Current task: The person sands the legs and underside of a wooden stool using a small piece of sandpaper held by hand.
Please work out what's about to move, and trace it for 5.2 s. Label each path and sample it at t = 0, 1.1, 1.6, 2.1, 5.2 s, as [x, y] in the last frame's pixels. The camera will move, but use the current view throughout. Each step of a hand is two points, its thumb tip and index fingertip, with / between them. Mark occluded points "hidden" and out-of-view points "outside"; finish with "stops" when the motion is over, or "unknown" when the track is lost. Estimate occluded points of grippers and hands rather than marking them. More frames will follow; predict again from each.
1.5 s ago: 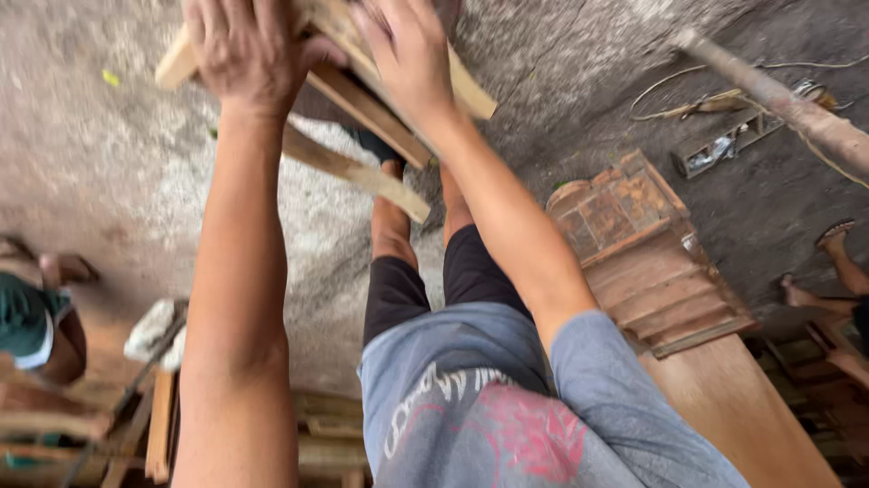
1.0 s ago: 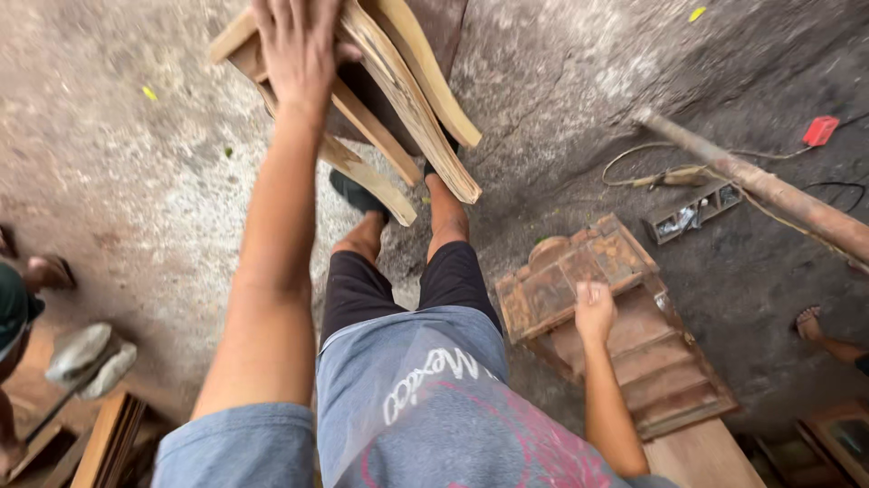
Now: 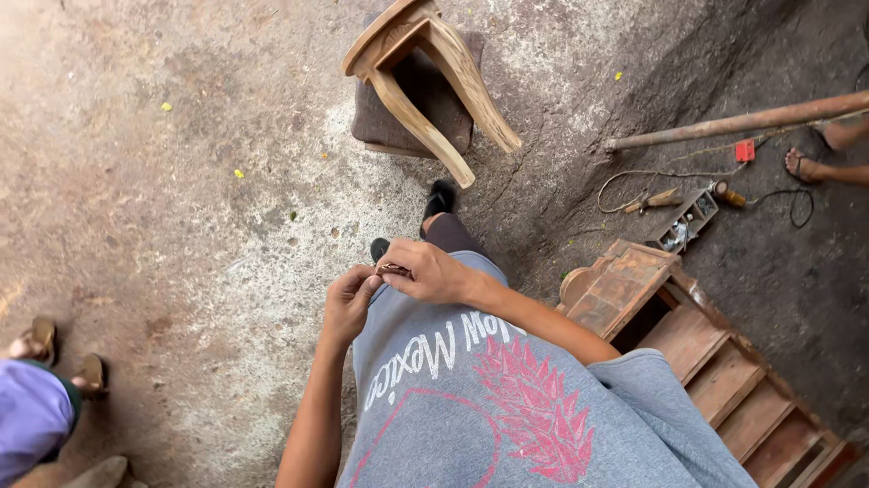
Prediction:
light wooden stool with curved legs: [421, 79] [421, 79] [498, 88] [517, 79] [477, 116]
small folded piece of sandpaper: [392, 271] [421, 230] [486, 114] [511, 52] [468, 100]
left hand: [380, 279]/[384, 279] [396, 221]/[400, 224] [476, 43]/[469, 31] [501, 13]/[509, 10] [472, 38]/[465, 39]
right hand: [385, 278]/[383, 269] [414, 235]/[414, 227] [486, 98]/[484, 101] [506, 51]/[507, 53] [468, 92]/[473, 94]

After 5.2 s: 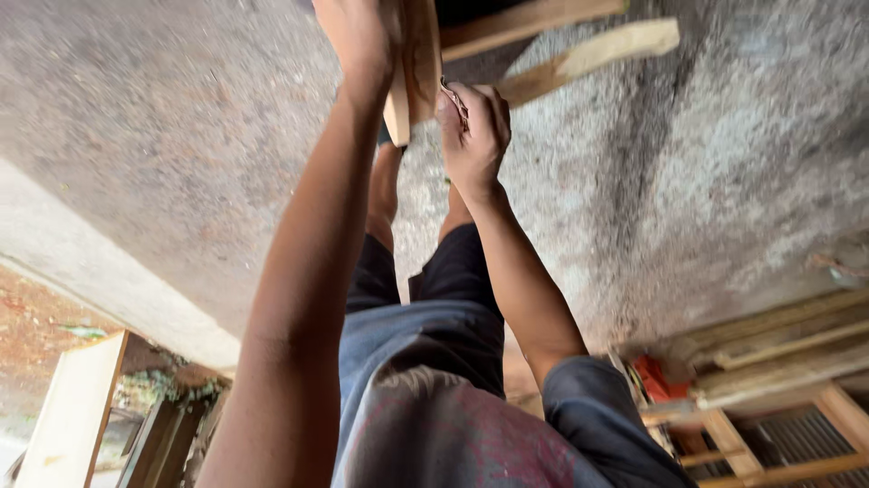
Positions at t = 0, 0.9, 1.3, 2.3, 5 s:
light wooden stool with curved legs: [482, 34] [473, 6] [482, 11] [491, 21] outside
small folded piece of sandpaper: [455, 104] [440, 41] [449, 28] [505, 43] [440, 97]
right hand: [444, 96]/[452, 89] [422, 46]/[465, 8] [424, 45]/outside [503, 51]/[511, 42] [454, 96]/[454, 78]

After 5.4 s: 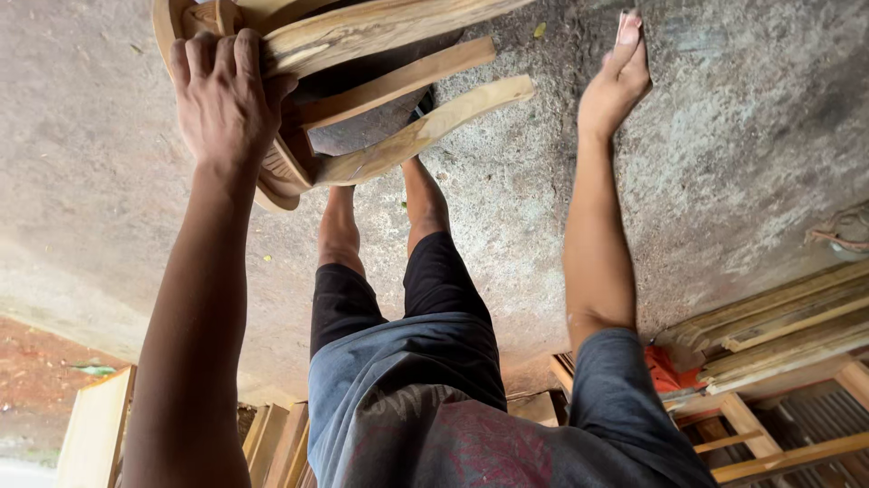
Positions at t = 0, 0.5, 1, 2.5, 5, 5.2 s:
light wooden stool with curved legs: [333, 81] [332, 89] [352, 70] [206, 9] [185, 201] [172, 212]
small folded piece of sandpaper: [626, 27] outside hidden hidden [320, 133] [285, 95]
left hand: [292, 83]/[241, 41] [293, 98]/[251, 67] [300, 71]/[237, 8] [315, 239]/[287, 221] [143, 184]/[149, 183] [158, 215]/[142, 214]
right hand: [606, 36]/[605, 21] [372, 58]/outside [307, 36]/[307, 48] [613, 256]/[612, 237] [322, 145]/[306, 117] [295, 121]/[273, 83]

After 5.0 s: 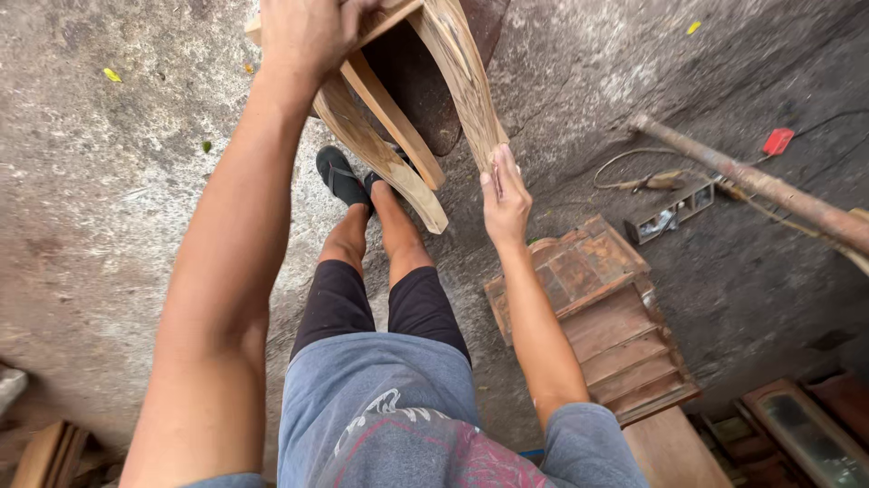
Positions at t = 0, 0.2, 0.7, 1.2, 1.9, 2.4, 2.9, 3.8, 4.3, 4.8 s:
light wooden stool with curved legs: [387, 68] [412, 85] [435, 128] [435, 111] [431, 110] [450, 120] [443, 115] [453, 122] [452, 125] [457, 119]
small folded piece of sandpaper: [498, 165] [544, 153] [416, 81] [419, 108] [437, 113] [458, 77] [435, 108] [395, 161] [472, 70] [439, 62]
left hand: outside [356, 41]/[329, 5] [375, 29]/outside [400, 29]/[404, 2] [387, 18]/[389, 5] [375, 7]/outside [373, 11]/outside [411, 35]/outside [423, 89]/[427, 34] [394, 88]/[414, 43]
right hand: [491, 171]/[501, 148] [527, 163]/[544, 139] [401, 104]/[417, 68] [403, 112]/[429, 83] [415, 122]/[426, 89] [444, 84]/[459, 57] unknown

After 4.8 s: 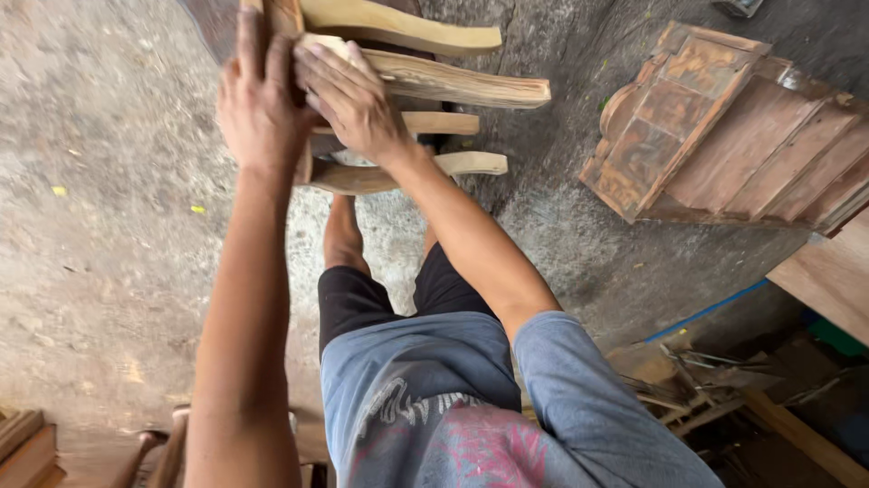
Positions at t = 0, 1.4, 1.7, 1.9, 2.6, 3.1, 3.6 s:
light wooden stool with curved legs: [367, 95] hidden [284, 131] [268, 138] [239, 182] [235, 150] [244, 131]
small folded piece of sandpaper: [326, 50] [475, 168] [622, 206] [503, 210] [548, 163] [494, 171] [438, 160]
right hand: [332, 101]/[317, 76] [475, 178]/[470, 160] [628, 190]/[614, 185] [506, 208]/[495, 200] [549, 159]/[545, 157] [499, 165]/[495, 164] [441, 160]/[434, 147]

